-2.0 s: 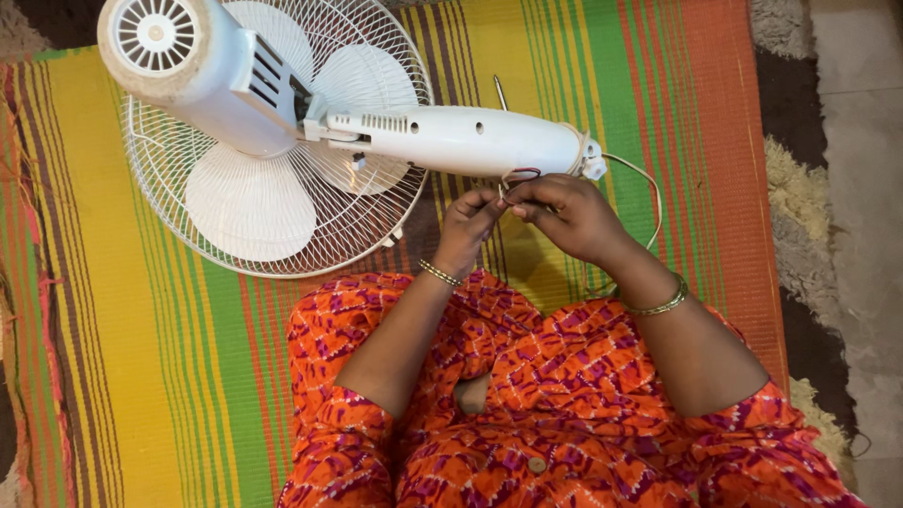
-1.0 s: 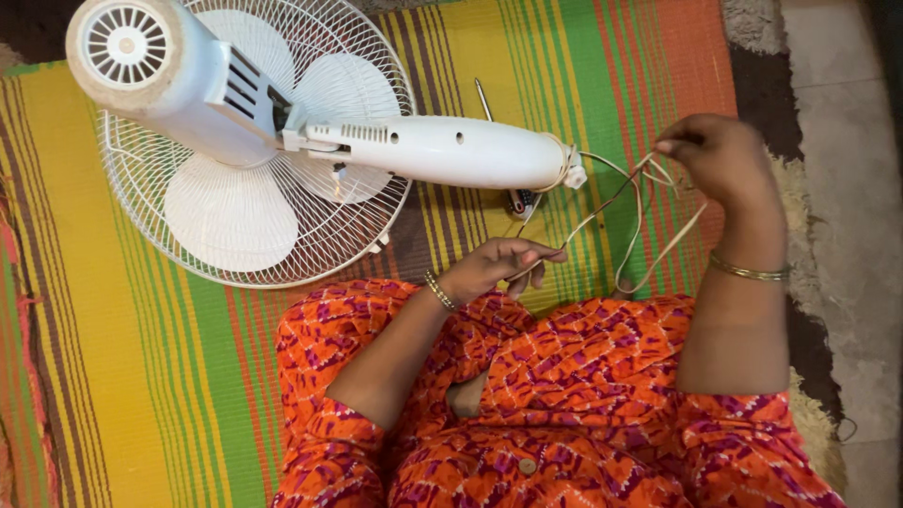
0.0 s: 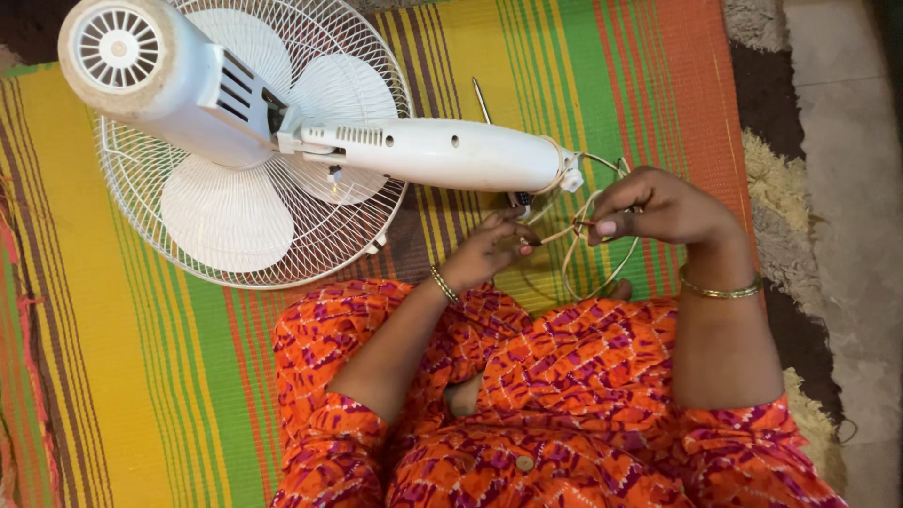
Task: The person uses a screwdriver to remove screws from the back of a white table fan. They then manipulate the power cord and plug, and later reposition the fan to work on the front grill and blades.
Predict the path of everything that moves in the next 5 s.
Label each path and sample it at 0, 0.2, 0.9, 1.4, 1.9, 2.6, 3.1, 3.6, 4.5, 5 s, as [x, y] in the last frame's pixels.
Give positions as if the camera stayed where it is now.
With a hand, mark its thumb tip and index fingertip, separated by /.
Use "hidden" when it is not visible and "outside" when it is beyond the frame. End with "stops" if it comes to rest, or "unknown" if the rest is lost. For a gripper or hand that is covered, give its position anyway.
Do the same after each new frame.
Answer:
white table fan: [268, 141] [268, 141] [268, 141] [272, 142] [274, 128] [263, 138] [253, 141] [252, 190] [251, 204] [264, 209]
white power cord with plug: [590, 220] [595, 220] [571, 222] [572, 232] [566, 216] [583, 176] [585, 188] [564, 207] [510, 296] [529, 274]
left hand: [523, 254]/[532, 240] [514, 233]/[518, 225] [516, 237]/[521, 224] [518, 234]/[520, 230] [505, 232]/[511, 224] [473, 192]/[467, 188] [448, 191]/[363, 177] [394, 211]/[429, 194] [441, 170]/[475, 181] [454, 147]/[502, 166]
right hand: [604, 232]/[595, 235] [614, 201]/[602, 203] [568, 141]/[568, 137] [547, 182]/[536, 166] [533, 214]/[523, 177] [516, 184]/[498, 188] [496, 197]/[493, 201] [480, 191]/[483, 202] [495, 258]/[509, 240] [497, 226]/[520, 210]

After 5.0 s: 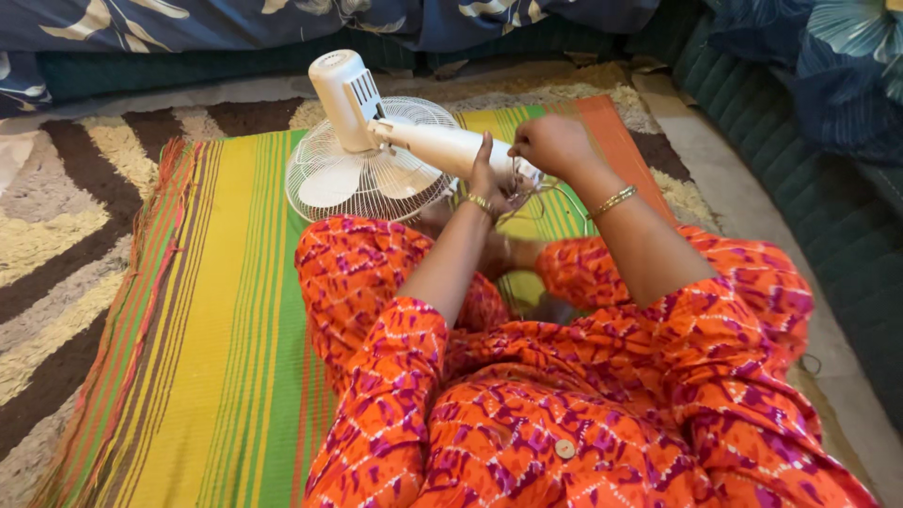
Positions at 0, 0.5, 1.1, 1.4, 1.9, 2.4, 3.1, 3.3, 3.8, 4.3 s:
white table fan: [378, 148] [382, 128] [414, 81] [414, 81] [414, 81] [414, 81] [414, 81] [414, 81] [411, 92] [401, 114]
white power cord with plug: [533, 195] [544, 180] [557, 148] [556, 189] [551, 218] [558, 182] [610, 116] [603, 106] [554, 122] [556, 124]
left hand: [486, 139]/[516, 158] [492, 180]/[493, 185] [502, 152]/[519, 144] [514, 157]/[526, 163] [538, 216]/[540, 203] [546, 193]/[553, 194] [552, 181]/[551, 173] [569, 156]/[561, 131] [550, 141]/[547, 163] [525, 140]/[532, 151]
right hand: [511, 154]/[524, 148] [540, 134]/[543, 128] [542, 143]/[537, 140] [505, 200]/[503, 204] [543, 196]/[554, 198] [561, 150]/[559, 148] [652, 60]/[652, 62] [641, 65]/[641, 65] [585, 100]/[581, 105] [603, 78]/[593, 92]

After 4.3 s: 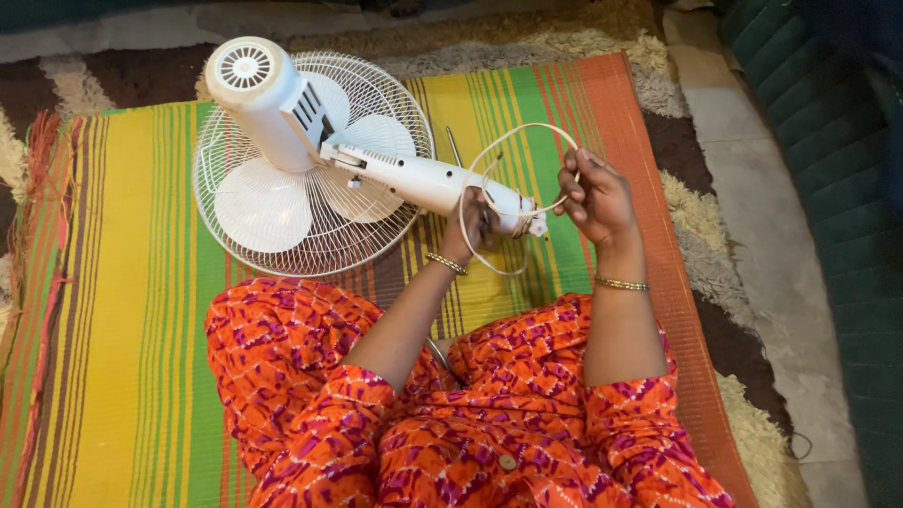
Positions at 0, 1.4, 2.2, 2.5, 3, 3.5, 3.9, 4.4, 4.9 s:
white table fan: [317, 158] [321, 155] [315, 162] [315, 162] [320, 173] [317, 147] [358, 122] [446, 74] [511, 69]
white power cord with plug: [519, 200] [585, 233] [547, 215] [533, 213] [685, 269] stops
left hand: [482, 194]/[491, 203] [533, 211]/[527, 208] [518, 271]/[519, 261] [429, 228]/[434, 225] [228, 230]/[230, 252] [190, 206]/[207, 212] [259, 163]/[256, 185] [456, 133]/[426, 104] [636, 118]/[620, 65]
right hand: [584, 147]/[569, 165] [663, 158]/[660, 159] [569, 157]/[555, 156] [544, 182]/[546, 154] [450, 229]/[469, 177] [455, 227]/[481, 180] [511, 220]/[539, 184] [519, 200]/[542, 130] [609, 132]/[648, 94]

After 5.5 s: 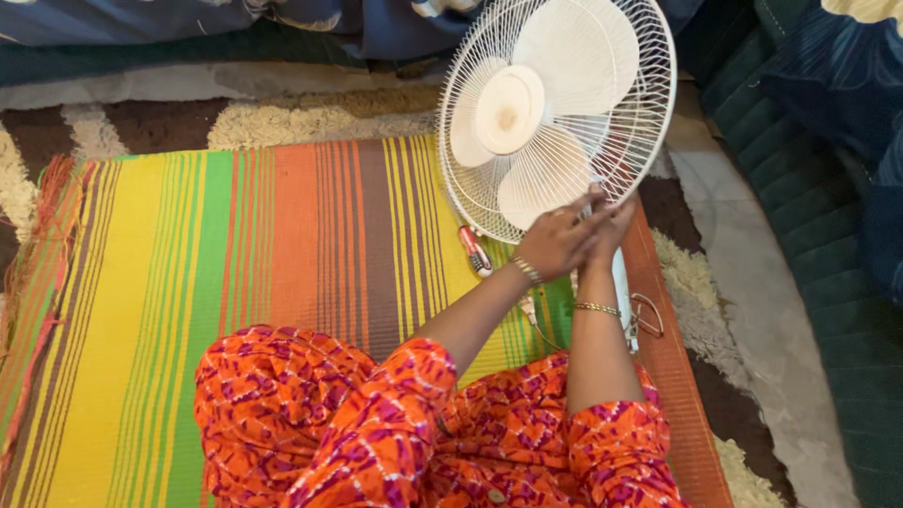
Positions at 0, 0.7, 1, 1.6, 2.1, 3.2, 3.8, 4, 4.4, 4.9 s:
white table fan: [536, 116] [536, 117] [538, 115] [533, 118] [535, 108] [532, 116] [532, 122] [535, 124] [537, 133] [516, 128]
screwdriver with flag-patterned handle: [471, 244] [449, 237] [435, 241] [318, 239] [292, 249] stops
left hand: [595, 241]/[611, 206] [475, 270]/[468, 259] [443, 273]/[443, 268] [357, 259]/[355, 251] [415, 243]/[416, 228] [450, 205]/[453, 214] [431, 159]/[437, 159] [416, 140]/[438, 147] [409, 154]/[432, 155] [414, 201]/[416, 200]
right hand: [608, 187]/[617, 174] [602, 184]/[624, 168] [602, 183]/[630, 169] [596, 186]/[624, 173] [603, 182]/[631, 174] [641, 186]/[629, 169] [635, 206]/[625, 185] [635, 211]/[624, 190] [637, 213]/[625, 184] [602, 185]/[643, 162]

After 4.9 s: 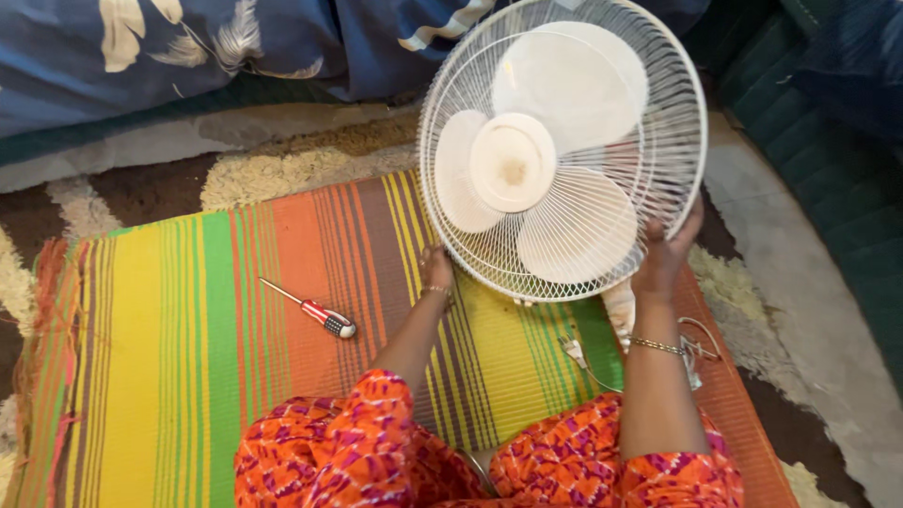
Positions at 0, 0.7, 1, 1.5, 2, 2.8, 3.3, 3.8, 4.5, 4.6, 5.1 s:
white table fan: [536, 161] [533, 184] [530, 190] [522, 174] [470, 199] [473, 196] [478, 198] [472, 195] [467, 202] [465, 203] [504, 171]
left hand: [435, 245]/[436, 243] [422, 245]/[420, 236] [414, 238]/[420, 232] [384, 226]/[402, 213] [346, 300]/[358, 275] [409, 298]/[335, 290] [424, 309]/[348, 296] [456, 327]/[389, 323] [361, 279]/[365, 273] [370, 283]/[370, 275] [428, 303]/[419, 278]
right hand: [654, 223]/[690, 190] [675, 233]/[671, 198] [673, 242]/[667, 199] [673, 225]/[648, 189] [628, 194]/[586, 189] [621, 201]/[601, 197] [496, 259]/[510, 219] [482, 272]/[487, 232] [484, 290]/[485, 254] [493, 290]/[494, 254] [570, 308]/[599, 264]

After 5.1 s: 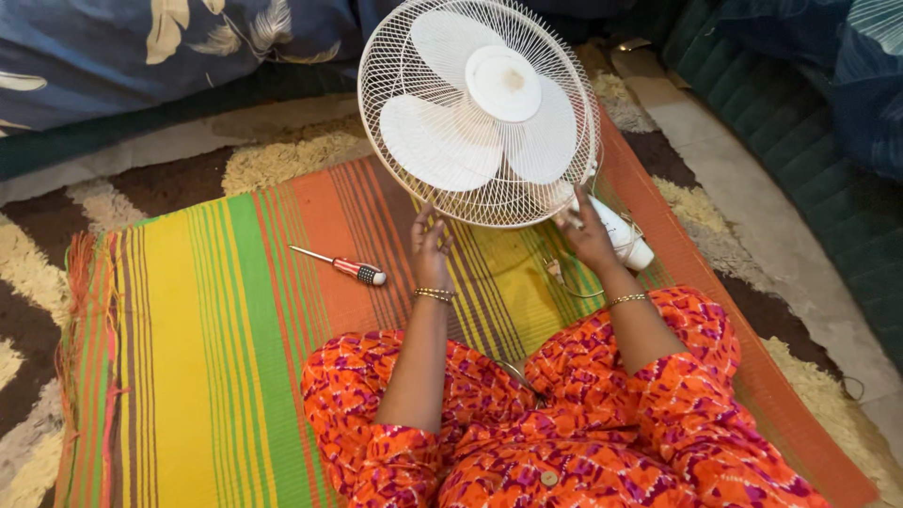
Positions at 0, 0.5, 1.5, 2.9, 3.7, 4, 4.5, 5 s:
white table fan: [491, 104] [485, 110] [459, 149] [486, 123] [484, 122] [481, 120] [474, 138] [465, 153]
screwdriver with flag-patterned handle: [343, 265] [343, 265] [343, 265] [343, 265] [329, 275] [328, 278] [310, 252] [280, 226]
left hand: [441, 223]/[430, 206] [403, 224]/[388, 219] [369, 258]/[384, 236] [435, 234]/[425, 227] [364, 269]/[334, 273] [364, 282]/[342, 290] [339, 258]/[333, 262] [339, 250]/[321, 223]
right hand: [560, 222]/[579, 181] [577, 211]/[580, 199] [559, 208]/[567, 189] [581, 196]/[590, 173] [538, 222]/[563, 223] [528, 226]/[556, 225] [518, 257]/[546, 249] [518, 267]/[550, 268]

